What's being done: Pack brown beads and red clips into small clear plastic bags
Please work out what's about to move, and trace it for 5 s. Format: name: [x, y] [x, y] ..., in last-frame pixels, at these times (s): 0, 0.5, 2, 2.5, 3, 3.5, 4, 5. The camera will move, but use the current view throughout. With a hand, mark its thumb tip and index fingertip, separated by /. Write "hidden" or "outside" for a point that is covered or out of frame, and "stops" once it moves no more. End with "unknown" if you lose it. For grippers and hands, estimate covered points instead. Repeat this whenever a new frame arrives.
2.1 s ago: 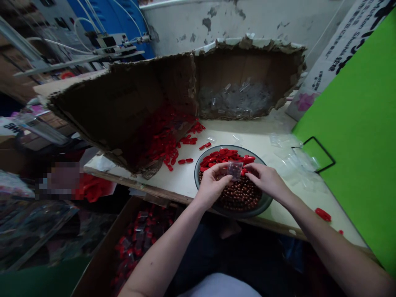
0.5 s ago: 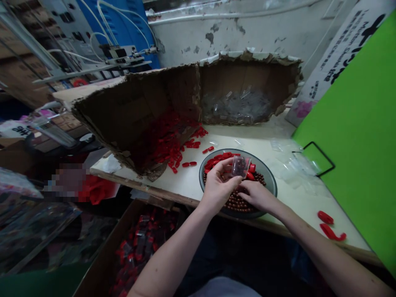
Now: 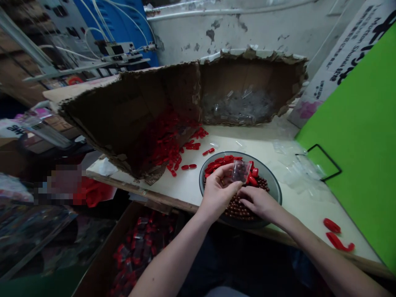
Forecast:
small clear plastic container: [241, 172] [223, 170] [241, 182] [243, 182] [243, 183] [241, 182] [242, 188] [252, 195]
red plastic cap: hidden hidden [245, 172] [249, 174] [247, 175] [245, 174] [246, 180] [257, 189]
left hand: [246, 183]/[239, 166] [226, 174]/[224, 168] [243, 181]/[243, 177] [244, 182]/[245, 170] [244, 189]/[241, 169] [246, 187]/[241, 168] [246, 183]/[248, 188] [255, 190]/[252, 196]
right hand: [241, 199]/[238, 198] [258, 177]/[255, 178] [254, 181]/[247, 170] [255, 182]/[252, 172] [253, 180]/[251, 173] [251, 184]/[248, 172] [263, 164]/[243, 165] [310, 158]/[291, 159]

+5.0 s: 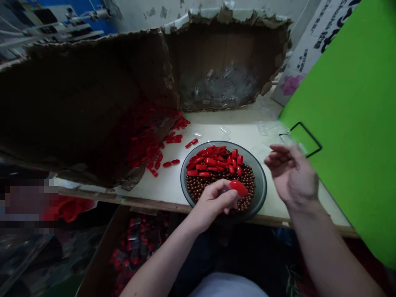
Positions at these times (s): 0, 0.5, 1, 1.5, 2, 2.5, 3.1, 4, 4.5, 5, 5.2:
small clear plastic container: hidden hidden [283, 171] [243, 172] [219, 180] [226, 181] [228, 182] [225, 185] [220, 183] [216, 181] [220, 181]
right hand: [294, 145]/[274, 147] [264, 178]/[266, 170] [276, 169]/[277, 163] [246, 178]/[241, 179] [227, 189]/[221, 190] [226, 190]/[222, 179] [238, 187]/[231, 174] [233, 175]/[231, 169] [229, 171]/[224, 166] [243, 152]/[240, 155] [247, 149]/[244, 154]

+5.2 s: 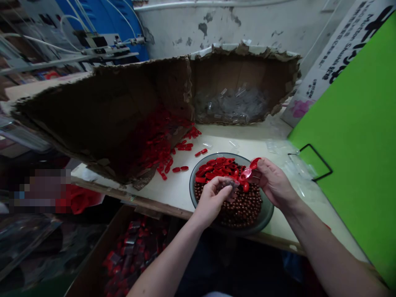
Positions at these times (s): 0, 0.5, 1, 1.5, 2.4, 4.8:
red plastic cap: [254, 163] [256, 172] [248, 177] [244, 186] [239, 187] hidden
left hand: [234, 186]/[234, 183] [237, 184]/[236, 181] [233, 184]/[235, 179] [240, 191]/[243, 181] [235, 189]/[239, 187] [126, 231]/[121, 233]
right hand: [257, 162]/[253, 166] [249, 174]/[254, 170] [253, 178]/[254, 178] [246, 189]/[251, 192] [242, 193]/[236, 179] [268, 184]/[266, 181]

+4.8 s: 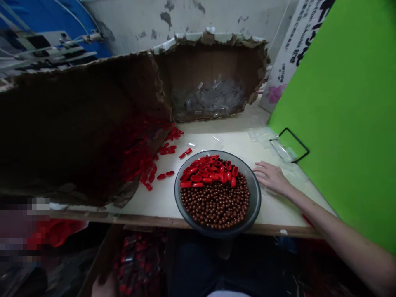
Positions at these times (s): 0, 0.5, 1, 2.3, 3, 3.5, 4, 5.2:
small clear plastic container: hidden [238, 187] [216, 193] [212, 187] [196, 187] [200, 188] [203, 191] [218, 202]
red plastic cap: hidden hidden hidden hidden hidden [222, 172] [207, 181] [223, 198]
left hand: [115, 256]/[110, 259] [191, 201]/[196, 191] [196, 204]/[204, 196] [217, 199]/[213, 185] [199, 191]/[196, 188] [200, 188]/[202, 183] [205, 189]/[206, 187] [219, 198]/[223, 202]
right hand: [254, 175]/[252, 172] [239, 192]/[235, 184] [220, 199]/[215, 200] [222, 188]/[217, 170] [230, 180]/[227, 176] [223, 177]/[219, 173] [219, 189]/[207, 187] [213, 173]/[198, 172]

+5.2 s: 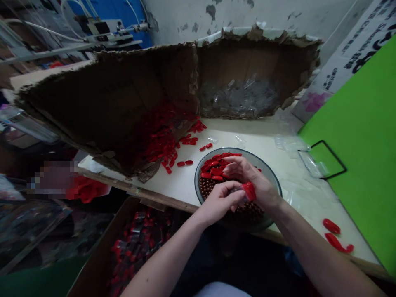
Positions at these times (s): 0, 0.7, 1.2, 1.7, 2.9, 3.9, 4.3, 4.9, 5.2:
red plastic cap: [249, 191] [216, 196] hidden hidden hidden hidden hidden hidden hidden
small clear plastic container: hidden hidden [298, 198] [291, 192] [243, 187] [239, 194] [234, 189] [236, 192] [238, 193]
left hand: [246, 190]/[246, 195] [215, 195]/[213, 197] unknown
right hand: [244, 165]/[227, 162] [309, 170]/[286, 164] [293, 202]/[299, 193] [276, 198]/[281, 190] [241, 193]/[239, 184] [248, 198]/[244, 190] [251, 197]/[250, 193] [245, 195]/[241, 190] [245, 198]/[245, 193]

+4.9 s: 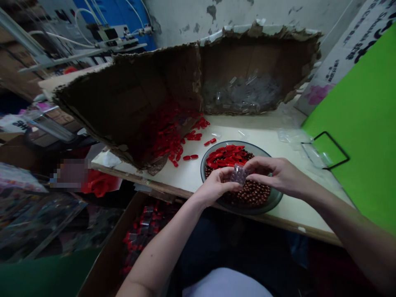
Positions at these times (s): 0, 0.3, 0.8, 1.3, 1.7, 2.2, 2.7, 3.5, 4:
small clear plastic container: [239, 175] [242, 176] [226, 166] [229, 167] [230, 168] [237, 173] [239, 174] [235, 174] [234, 172]
red plastic cap: hidden hidden hidden hidden [254, 161] [245, 159] [244, 167] [241, 166] [238, 164]
left hand: [245, 188]/[245, 175] [245, 189]/[245, 176] [228, 168]/[229, 163] [229, 166]/[231, 162] [230, 168]/[233, 163] [239, 173]/[240, 171] [241, 175]/[242, 172] [239, 173]/[242, 168] [237, 170]/[239, 166]
right hand: [248, 177]/[245, 173] [248, 180]/[248, 176] [262, 165]/[259, 163] [254, 159]/[260, 159] [250, 160]/[252, 161] [241, 161]/[241, 158] [246, 168]/[238, 160] [245, 171]/[238, 157] [240, 172]/[235, 156]

